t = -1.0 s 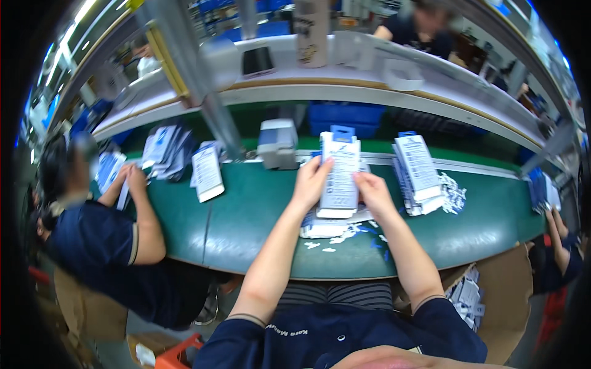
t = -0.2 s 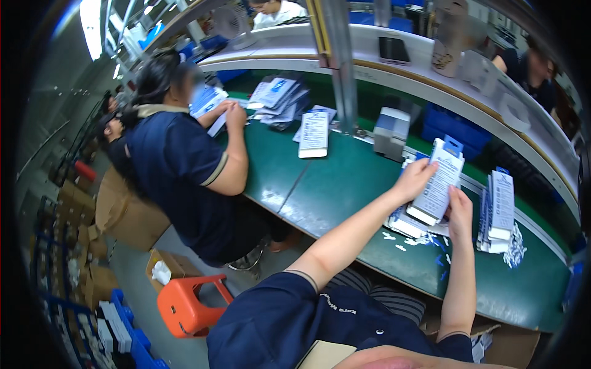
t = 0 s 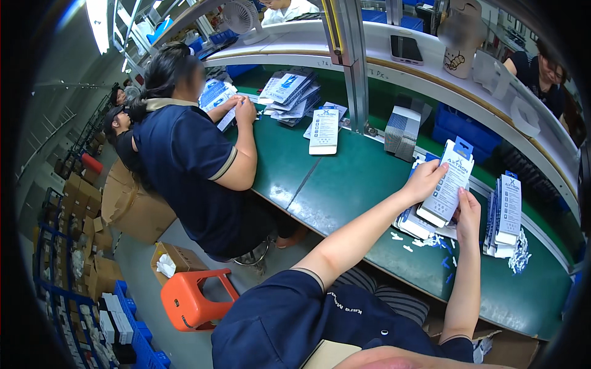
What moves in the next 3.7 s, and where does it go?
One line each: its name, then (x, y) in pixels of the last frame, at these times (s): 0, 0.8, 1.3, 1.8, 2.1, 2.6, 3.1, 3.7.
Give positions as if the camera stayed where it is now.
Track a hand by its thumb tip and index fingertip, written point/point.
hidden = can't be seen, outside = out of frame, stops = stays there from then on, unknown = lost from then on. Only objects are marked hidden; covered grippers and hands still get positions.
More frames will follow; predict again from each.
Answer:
stack of flat white and blue packaging boxes: (447, 184) (450, 181) (461, 182) (443, 204) (444, 213) stops
left hand: (446, 166)/(445, 175) (443, 159)/(440, 176) (455, 176)/(454, 191) (453, 177)/(450, 163) (454, 182)/(448, 179) (455, 187)/(447, 182) (456, 191)/(446, 188) (456, 191)/(446, 188)
right hand: (462, 188)/(453, 191) (456, 192)/(450, 198) (470, 188)/(463, 188) (461, 189)/(464, 179) (458, 191)/(467, 180) (456, 195)/(463, 179) stops

